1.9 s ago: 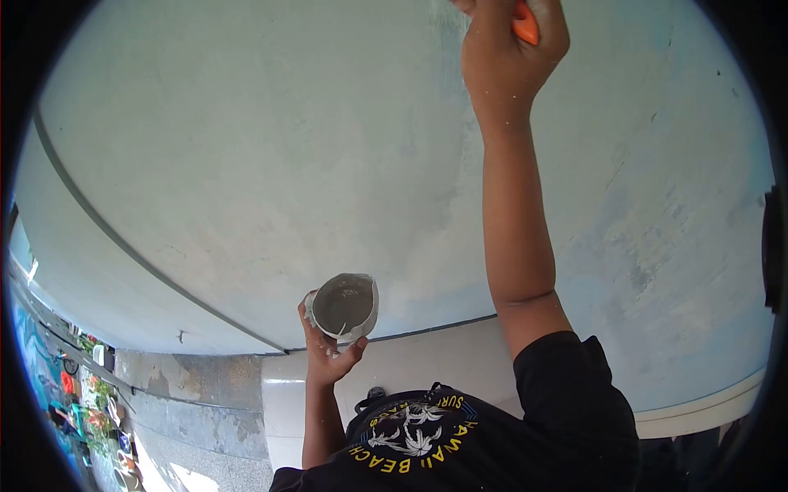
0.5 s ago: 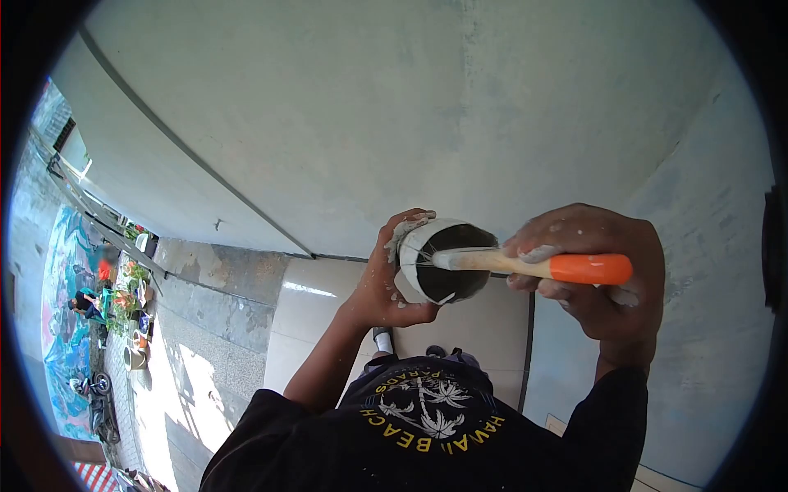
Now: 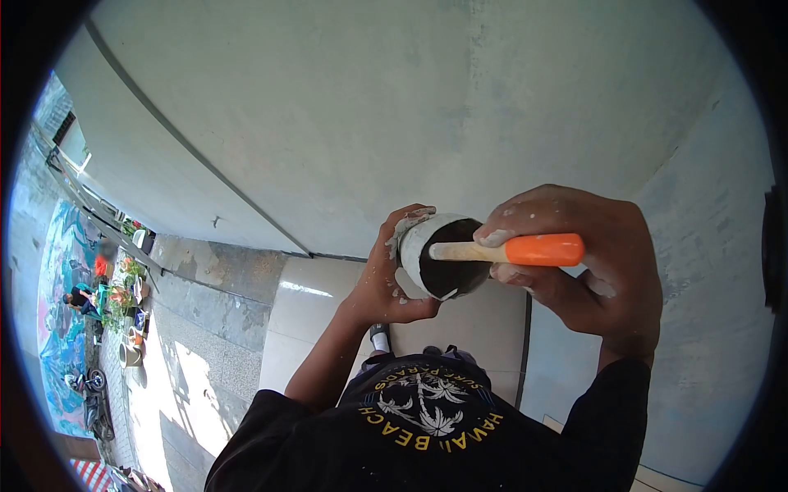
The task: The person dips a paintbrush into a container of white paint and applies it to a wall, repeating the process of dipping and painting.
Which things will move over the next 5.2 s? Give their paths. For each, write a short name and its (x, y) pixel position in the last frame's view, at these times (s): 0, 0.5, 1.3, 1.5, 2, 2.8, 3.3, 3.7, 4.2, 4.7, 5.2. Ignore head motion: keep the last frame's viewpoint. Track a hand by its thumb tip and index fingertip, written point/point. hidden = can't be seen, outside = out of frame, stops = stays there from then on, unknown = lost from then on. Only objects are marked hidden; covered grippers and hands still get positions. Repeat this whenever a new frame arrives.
paintbrush with orange-tipped wooden handle: (474, 251) (498, 247) (604, 223) (509, 274) (455, 243) (431, 255) (429, 212) (428, 199) (428, 243) (405, 200) (398, 168)
white-coated plastic paint container: (443, 257) (451, 253) (439, 263) (418, 267) (395, 253) (332, 211) (327, 201) (325, 202) (319, 202) (316, 205) (305, 211)
left hand: (438, 300)/(420, 211) (451, 304)/(428, 211) (441, 306)/(417, 235) (424, 305)/(393, 245) (404, 277)/(379, 240) (328, 232)/(322, 201) (320, 221)/(319, 191) (318, 225)/(316, 193) (315, 226)/(311, 198) (310, 226)/(308, 198) (300, 232)/(297, 205)
right hand: (494, 288)/(496, 246) (524, 280)/(531, 258) (650, 249)/(645, 235) (525, 302)/(521, 300) (456, 260)/(452, 257) (429, 254)/(424, 260) (427, 218)/(424, 224) (427, 208)/(423, 215) (426, 246)/(421, 254) (404, 209)/(403, 217) (394, 182)/(392, 190)

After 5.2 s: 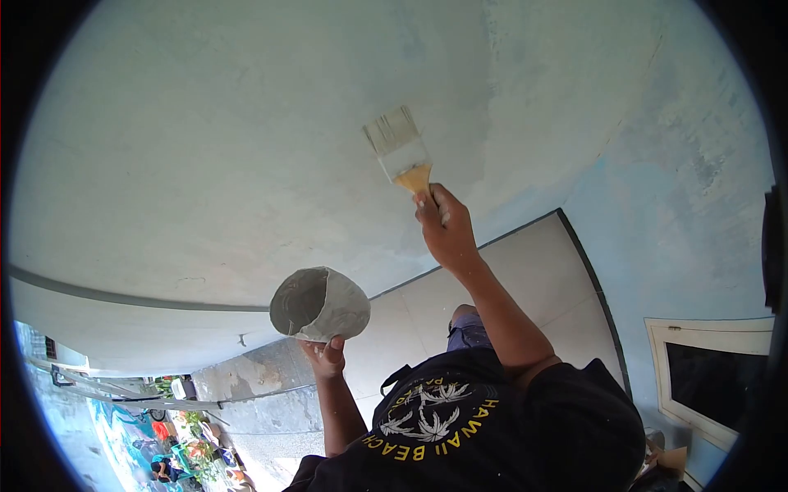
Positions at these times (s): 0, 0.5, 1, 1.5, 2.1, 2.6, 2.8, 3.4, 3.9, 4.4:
paintbrush with orange-tipped wooden handle: (411, 172) (428, 216) (419, 207) (427, 199) (421, 139) (444, 193) (454, 221) (469, 221) (468, 221) (469, 197)
white-coated plastic paint container: (319, 304) (314, 306) (312, 311) (317, 308) (320, 311) (321, 306) (324, 301) (329, 297) (347, 284) (344, 286)
left hand: (332, 338)/(305, 300) (333, 341)/(293, 302) (331, 343)/(291, 302) (335, 343)/(296, 304) (336, 346)/(299, 309) (334, 341)/(301, 301) (338, 337)/(301, 295) (339, 328)/(306, 288) (357, 321)/(323, 278) (355, 319)/(321, 276)
right hand: (419, 196)/(420, 207) (435, 234)/(434, 248) (424, 224)/(428, 239) (435, 211)/(431, 224) (443, 169)/(429, 186) (453, 214)/(446, 228) (458, 229)/(456, 239) (473, 223)/(473, 236) (472, 227)/(469, 243) (474, 203)/(471, 217)

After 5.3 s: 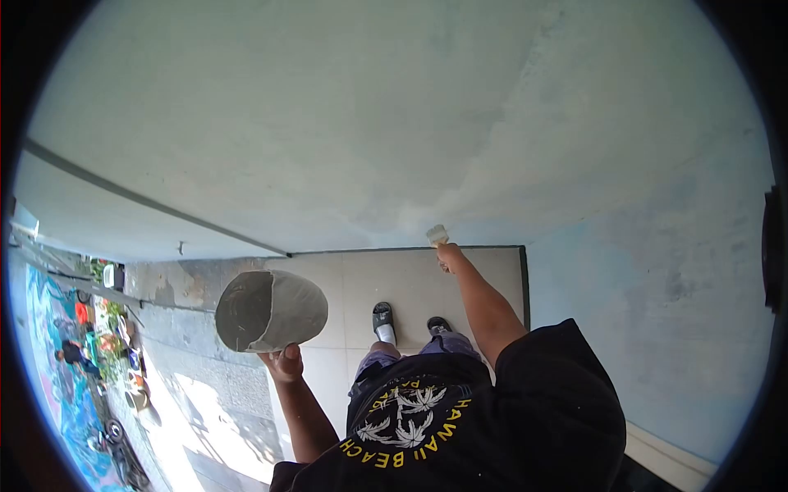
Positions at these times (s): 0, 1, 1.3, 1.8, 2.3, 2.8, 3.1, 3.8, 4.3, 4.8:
paintbrush with orange-tipped wooden handle: (440, 240) (461, 202) (451, 220) (453, 219) (451, 242) (430, 214) (439, 210) (437, 227) (432, 212) (421, 221)
white-coated plastic paint container: (271, 311) (332, 393) (339, 396) (345, 409) (343, 402) (334, 416) (330, 409) stops
left hand: (289, 351)/(249, 305) (360, 416)/(314, 403) (374, 421)/(323, 405) (384, 430)/(338, 410) (380, 425)/(340, 408) (370, 437)/(326, 421) (369, 431)/(330, 413) (357, 436)/(318, 414) (356, 429)/(320, 407) (348, 436)/(332, 413)
right hand: (438, 237)/(437, 250) (460, 212)/(455, 228) (454, 227)/(452, 242) (455, 227)/(454, 242) (452, 244)/(452, 257) (432, 219)/(432, 236) (445, 214)/(439, 230) (441, 229)/(439, 244) (433, 218)/(433, 235) (426, 227)/(426, 241)

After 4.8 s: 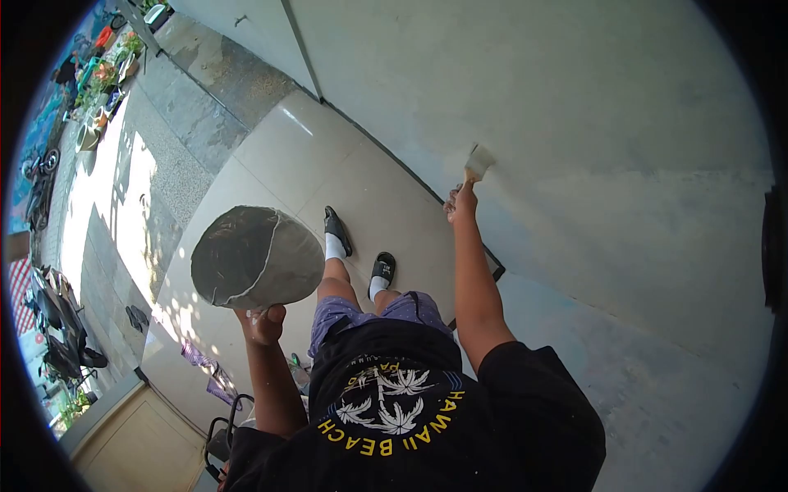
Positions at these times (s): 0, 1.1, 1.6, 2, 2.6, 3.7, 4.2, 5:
paintbrush with orange-tipped wooden handle: (474, 172) (462, 174) (480, 163) (492, 165) (498, 156) (463, 187) (400, 298) (81, 99)
white-coated plastic paint container: (256, 257) (268, 224) (229, 135) (240, 116) (237, 149) (243, 162) (286, 133) (172, 109)
left hand: (258, 309)/(257, 268) (270, 270)/(270, 240) (229, 182)/(231, 147) (221, 162)/(231, 120) (222, 192)/(229, 146) (222, 215)/(238, 154) (254, 163)/(299, 102) (155, 137)/(198, 64)
right hand: (473, 180)/(462, 191) (461, 179)/(452, 188) (475, 166)/(460, 177) (486, 172)/(468, 179) (488, 165)/(470, 170) (466, 187)/(455, 190) (397, 326)/(404, 319) (71, 140)/(73, 99)

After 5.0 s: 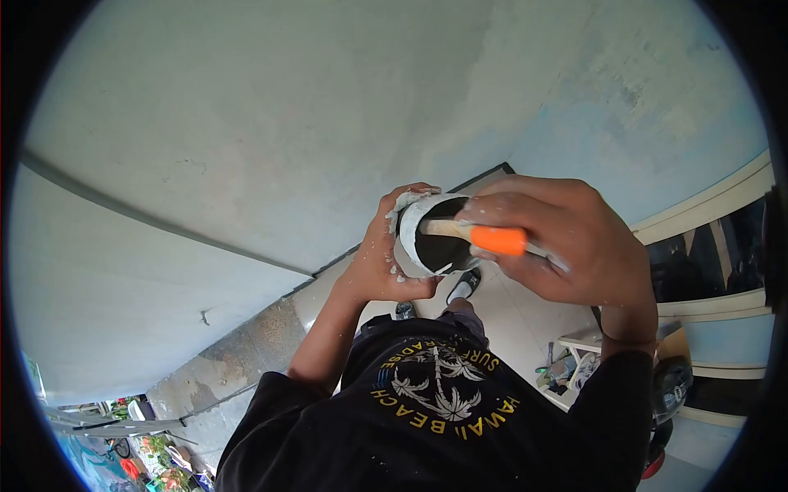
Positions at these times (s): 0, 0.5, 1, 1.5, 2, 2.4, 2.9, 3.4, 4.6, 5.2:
paintbrush with orange-tipped wooden handle: (461, 229) (516, 222) (549, 167) (617, 170) (669, 177) (624, 190) (638, 114) (507, 198) outside (549, 5)
white-coated plastic paint container: (436, 235) (449, 220) (480, 192) (483, 184) (475, 181) (472, 184) (459, 177) (416, 145) (487, 105) (488, 103)
left hand: (435, 278)/(422, 191) (444, 269)/(427, 180) (472, 238)/(453, 146) (479, 231)/(456, 141) (477, 235)/(444, 139) (473, 239)/(446, 138) (459, 226)/(433, 146) (431, 171)/(395, 133) (509, 124)/(460, 101) (510, 123)/(462, 99)
right hand: (493, 254)/(475, 214) (563, 242)/(550, 194) (576, 199)/(577, 157) (634, 209)/(655, 170) (722, 222)/(751, 190) (692, 211)/(704, 138) (709, 122)/(687, 95) (524, 219)/(520, 219) (570, 5)/outside (564, 17)/(560, 3)

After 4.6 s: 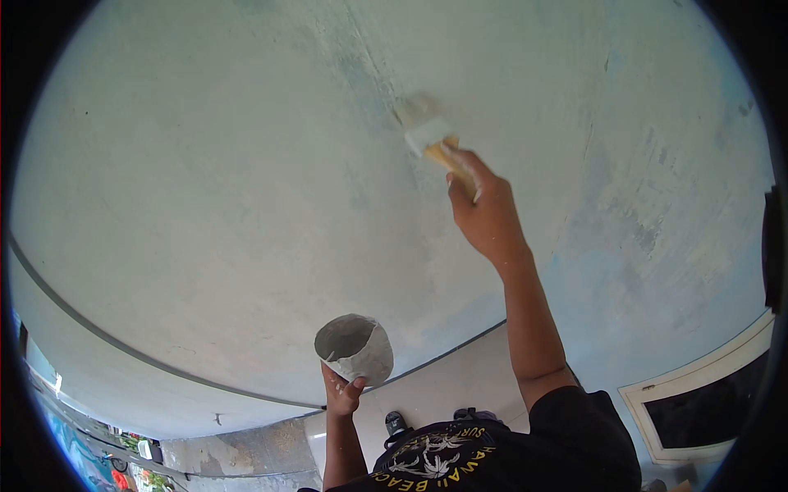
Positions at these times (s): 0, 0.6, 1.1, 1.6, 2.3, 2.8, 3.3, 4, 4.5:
paintbrush with orange-tipped wooden handle: (438, 146) (443, 185) (434, 275) (409, 170) (424, 305) (335, 124) (397, 284) (345, 156) (391, 268)
white-coated plastic paint container: (355, 349) (355, 348) (340, 357) (336, 361) (320, 364) (310, 367) stops
left hand: (359, 379)/(336, 340) (361, 378)/(337, 339) (345, 387)/(325, 346) (343, 392)/(320, 349) (326, 394)/(305, 351) (315, 399)/(296, 352) (312, 395)/(297, 352) stops
right hand: (456, 184)/(454, 154) (466, 197)/(467, 169) (440, 292)/(442, 278) (438, 175)/(439, 142) (432, 314)/(434, 300) (371, 146)/(376, 108) (406, 301)/(409, 287) (380, 180)/(384, 152) (400, 288)/(402, 275)

